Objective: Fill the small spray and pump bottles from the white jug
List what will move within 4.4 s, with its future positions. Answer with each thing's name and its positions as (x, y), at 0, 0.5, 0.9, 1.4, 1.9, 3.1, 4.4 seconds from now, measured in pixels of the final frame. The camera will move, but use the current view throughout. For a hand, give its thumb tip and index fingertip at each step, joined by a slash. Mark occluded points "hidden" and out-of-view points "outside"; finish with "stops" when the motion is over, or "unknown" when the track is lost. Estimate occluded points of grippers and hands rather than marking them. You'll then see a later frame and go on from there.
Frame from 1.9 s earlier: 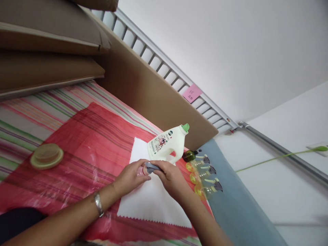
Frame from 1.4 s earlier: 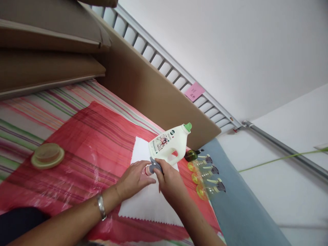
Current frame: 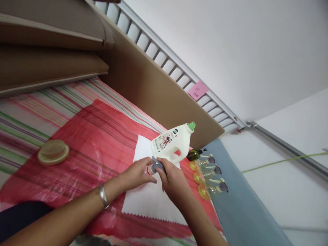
right hand: (159, 168)/(155, 161) (159, 168)/(155, 161) (158, 168)/(155, 161) (158, 168)/(155, 161) (158, 168)/(155, 162) (157, 168)/(155, 162) (173, 169)/(162, 156)

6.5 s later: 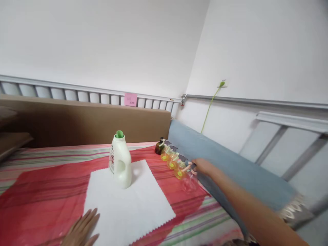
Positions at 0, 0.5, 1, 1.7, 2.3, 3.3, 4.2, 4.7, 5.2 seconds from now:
right hand: (191, 157)/(192, 157) (192, 162)/(192, 160) (162, 227)/(157, 227) (160, 190)/(150, 202) (158, 181)/(149, 193) (159, 192)/(159, 173) (158, 196)/(158, 174) (154, 192)/(154, 177) (153, 193)/(150, 184)

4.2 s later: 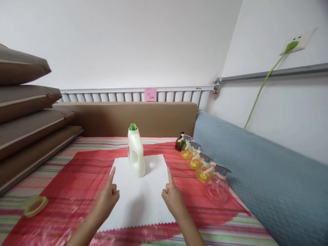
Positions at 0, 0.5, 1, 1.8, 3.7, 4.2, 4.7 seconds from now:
clear pink spray bottle: (217, 189) (217, 189) (217, 189) (217, 189) (217, 182) (185, 209) outside
grey and pink trigger spray head: (220, 171) (220, 171) (220, 171) (220, 171) (221, 170) (186, 190) outside
white jug with green spout: (136, 152) (136, 152) (136, 149) (118, 184) (115, 175) (97, 177) (97, 177)
left hand: (118, 190)/(113, 169) (135, 179)/(128, 165) (145, 153)/(141, 152) (104, 189)/(105, 181) (105, 175)/(101, 164) (102, 197)/(108, 187) outside/(115, 219)
right hand: (167, 191)/(169, 169) (162, 185)/(165, 172) (162, 187)/(160, 177) (157, 190)/(154, 184) (207, 180)/(229, 178) unknown

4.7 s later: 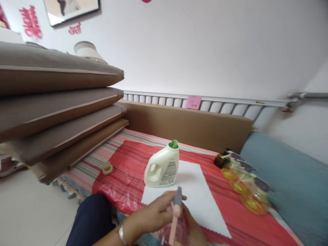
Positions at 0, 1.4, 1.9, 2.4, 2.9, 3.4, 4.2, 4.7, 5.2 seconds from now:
clear pink spray bottle: (173, 231) (166, 213) (168, 213) (167, 212) (176, 217) (192, 230) (221, 220) (260, 194) (245, 179)
grey and pink trigger spray head: (177, 203) (161, 173) (163, 174) (155, 171) (133, 153) (129, 168) (128, 171) stops
white jug with green spout: (163, 166) (163, 166) (163, 166) (163, 166) (163, 166) (163, 166) (172, 167) (186, 172) (186, 171)
left hand: (181, 214)/(185, 197) (164, 183)/(166, 179) (165, 183)/(164, 174) (162, 179)/(159, 170) (135, 156)/(136, 153) (132, 168)/(133, 169) (164, 167)/(166, 159) (175, 168)/(180, 161) (176, 167)/(181, 162)
right hand: (166, 237)/(169, 198) (180, 214)/(166, 205) (183, 217)/(171, 206) (181, 216)/(172, 203) (189, 222)/(179, 213) (204, 234)/(194, 222) (245, 229)/(224, 216) (290, 202)/(273, 195) (262, 175)/(257, 173)

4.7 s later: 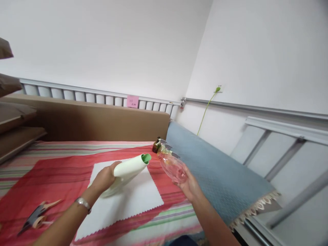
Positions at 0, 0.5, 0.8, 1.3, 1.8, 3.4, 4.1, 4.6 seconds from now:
clear pink spray bottle: (172, 166) (165, 160) (164, 156) (162, 150) (147, 154) hidden outside (110, 239)
grey and pink trigger spray head: (37, 217) (37, 217) (37, 217) (37, 217) (37, 217) (29, 218) (31, 211) (6, 196)
white jug with green spout: (125, 174) (124, 174) (124, 173) (127, 172) (128, 172) (108, 172) stops
left hand: (117, 174)/(122, 164) (117, 173)/(123, 164) (118, 172)/(124, 163) (122, 171)/(126, 164) (122, 173)/(126, 164) (44, 214)/(34, 227) (37, 213)/(35, 217) (37, 199)/(35, 194)
right hand: (182, 164)/(177, 164) (171, 153)/(170, 152) (168, 149)/(170, 147) (161, 147)/(168, 138) (147, 160)/(141, 149) unknown

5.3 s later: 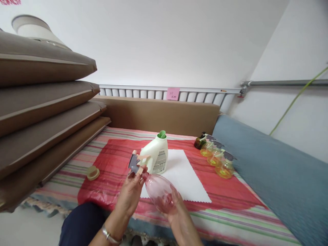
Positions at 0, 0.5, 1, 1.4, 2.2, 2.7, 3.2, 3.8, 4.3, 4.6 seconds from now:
clear pink spray bottle: (160, 193) (163, 193) (160, 197) (159, 195) (159, 208) (160, 206) (159, 206) (162, 198) (162, 202) (162, 204)
grey and pink trigger spray head: (135, 163) (134, 160) (145, 165) (145, 162) (155, 163) (161, 164) (160, 165) (152, 162) (155, 166) (157, 167)
left hand: (139, 173)/(138, 167) (138, 170)/(136, 168) (146, 176)/(146, 170) (142, 173)/(144, 168) (145, 175)/(145, 171) (150, 177)/(149, 170) (150, 178)/(149, 171) (147, 175)/(146, 168) (148, 179)/(147, 171) (149, 179)/(148, 172)
right hand: (174, 192)/(170, 185) (175, 191)/(172, 183) (174, 192)/(167, 188) (166, 206)/(170, 185) (177, 198)/(153, 202) (176, 197)/(155, 217) (173, 197)/(151, 210) (171, 217)/(176, 188) (182, 199)/(166, 196) (185, 204)/(165, 193)

